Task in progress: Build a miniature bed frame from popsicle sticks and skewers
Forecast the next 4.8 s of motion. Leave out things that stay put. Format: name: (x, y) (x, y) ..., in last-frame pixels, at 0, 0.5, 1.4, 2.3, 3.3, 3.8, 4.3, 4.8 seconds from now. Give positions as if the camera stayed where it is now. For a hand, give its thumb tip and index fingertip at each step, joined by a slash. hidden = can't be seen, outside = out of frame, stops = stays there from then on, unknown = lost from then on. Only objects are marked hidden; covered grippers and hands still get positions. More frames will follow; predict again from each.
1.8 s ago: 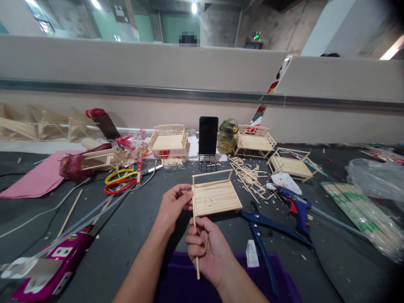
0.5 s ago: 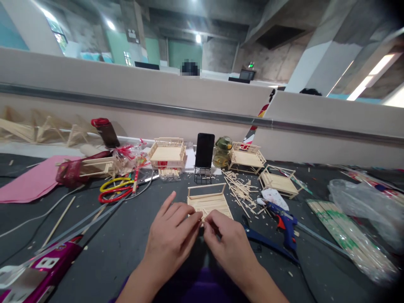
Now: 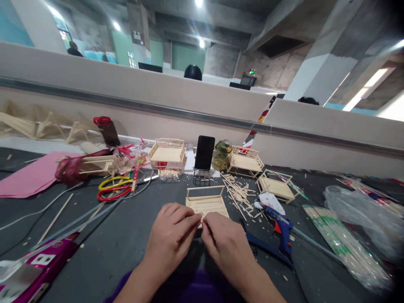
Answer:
wooden skewer stick: (202, 218) (205, 223) (186, 188) (92, 184) (147, 196) (189, 200) (210, 217) (223, 229)
scissors with red and yellow handles: (122, 186) (122, 186) (122, 186) hidden (179, 232) (209, 251) (232, 265) (230, 267)
left hand: (196, 224)/(205, 219) (200, 227)/(207, 226) (180, 203)/(181, 203) (90, 200)/(98, 198) (154, 207)/(154, 201) (185, 214)/(190, 216) (196, 230)/(192, 231) (201, 239)/(197, 242)
right hand: (206, 224)/(205, 233) (208, 227)/(207, 233) (249, 250)/(247, 227) unknown

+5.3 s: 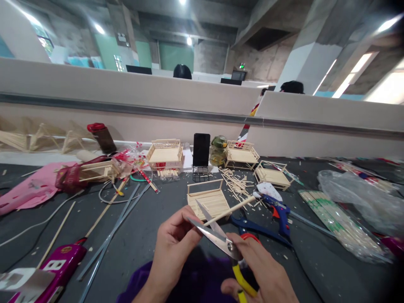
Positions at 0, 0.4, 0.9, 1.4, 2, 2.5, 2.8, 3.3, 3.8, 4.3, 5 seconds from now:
wooden skewer stick: (225, 214) (226, 218) (230, 222) (231, 221) (231, 217) (237, 226) (240, 219) (240, 224) (242, 219) (242, 222) (243, 223)
scissors with red and yellow handles: (232, 252) (232, 254) (233, 255) (232, 254) (234, 253) (245, 268) (248, 262) (246, 263) (252, 263) stops
left hand: (204, 226)/(201, 232) (205, 229)/(200, 233) (205, 230)/(203, 234) (205, 230)/(204, 232) (208, 227)/(206, 234) (224, 234)/(218, 239) (226, 231)/(222, 237) (224, 232)/(221, 244) (229, 236)/(226, 244) (232, 234)/(230, 245) (232, 239)/(229, 246)
right hand: (223, 281)/(230, 237) (225, 286)/(229, 238) (228, 289)/(230, 244) (228, 289)/(230, 244) (225, 286)/(233, 243) (239, 278)/(236, 259) (241, 273)/(236, 261) (238, 281)/(235, 261) (242, 279)/(240, 268) (243, 281)/(242, 271) (244, 284)/(243, 272)

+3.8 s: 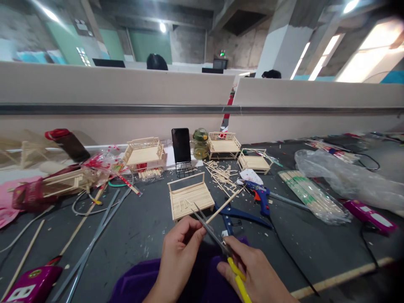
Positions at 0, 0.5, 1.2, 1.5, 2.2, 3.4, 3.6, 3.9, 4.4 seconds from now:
wooden skewer stick: (218, 211) (219, 214) (220, 215) (220, 219) (219, 217) (220, 213) (220, 211) stops
left hand: (206, 230)/(205, 237) (208, 227)/(208, 238) (209, 232)/(207, 239) (210, 231)/(206, 247) (210, 230)/(205, 246) (207, 231)/(204, 243) (208, 229)/(205, 242) (205, 231)/(204, 242) (207, 228)/(206, 236)
right hand: (222, 267)/(221, 257) (224, 268)/(223, 259) (224, 271)/(224, 260) (226, 276)/(226, 264) (226, 276)/(228, 266) (224, 274)/(224, 259) stops

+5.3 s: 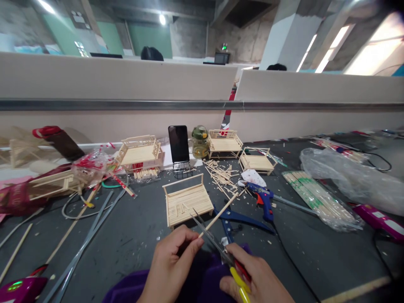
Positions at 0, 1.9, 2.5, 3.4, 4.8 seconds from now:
wooden skewer stick: (218, 216) (196, 210) (198, 230) (200, 242) (180, 239)
scissors with red and yellow handles: (227, 260) hidden (251, 291) (251, 291) (263, 260)
left hand: (202, 240)/(199, 251) (181, 225)/(186, 226) (189, 237)/(197, 237) (194, 242)/(199, 254) (186, 225)/(186, 217)

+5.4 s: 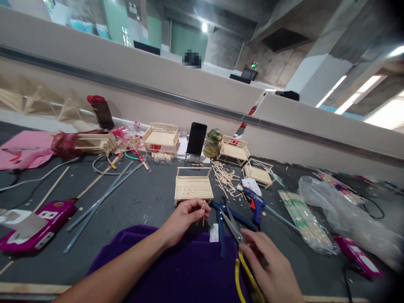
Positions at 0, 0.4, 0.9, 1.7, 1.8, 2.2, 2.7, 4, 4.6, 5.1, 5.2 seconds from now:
wooden skewer stick: (203, 215) (205, 214) (219, 208) (219, 205) (219, 205) (217, 206) (217, 206) (203, 199) (136, 164) (166, 175) (180, 181)
scissors with red and yellow handles: (242, 248) (249, 260) (249, 260) (249, 260) (249, 260) (249, 260) (249, 260) (243, 252) (154, 211) (126, 194) (126, 194)
left hand: (207, 210)/(209, 210) (211, 217)/(213, 200) (206, 215)/(212, 212) (207, 213)/(211, 212) (207, 214)/(212, 212) (205, 216)/(212, 212) (206, 216)/(212, 213) (206, 207)/(204, 207) (149, 173)/(143, 172) (168, 184)/(167, 186) (182, 189)/(180, 193)
right hand: (244, 245)/(239, 232) (208, 211)/(205, 211) (230, 200)/(228, 198) (221, 201)/(221, 196) (221, 201)/(218, 199) (221, 200)/(218, 200) (220, 200)/(218, 200) (260, 282)/(249, 249) (170, 220)/(164, 199) unknown

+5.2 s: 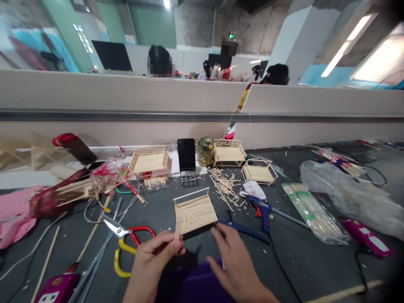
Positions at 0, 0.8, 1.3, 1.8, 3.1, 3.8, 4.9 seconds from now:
wooden skewer stick: (178, 229) (207, 236) (210, 253) (212, 259) (217, 234) (194, 231) (205, 208)
dark blue cutting pliers: (236, 229) (254, 235) (227, 257) (227, 260) (249, 223) (230, 247) (226, 255)
left hand: (182, 242)/(182, 243) (210, 243)/(208, 249) (211, 266)/(207, 270) (211, 273)/(207, 277) (221, 235)/(218, 245) (199, 231)/(201, 234) (169, 225)/(169, 218)
right hand: (212, 258)/(209, 234) (251, 254)/(241, 224) (243, 261)/(220, 233) (239, 264)/(222, 237) (241, 229)/(239, 227) (230, 264)/(227, 236) (202, 205)/(201, 204)

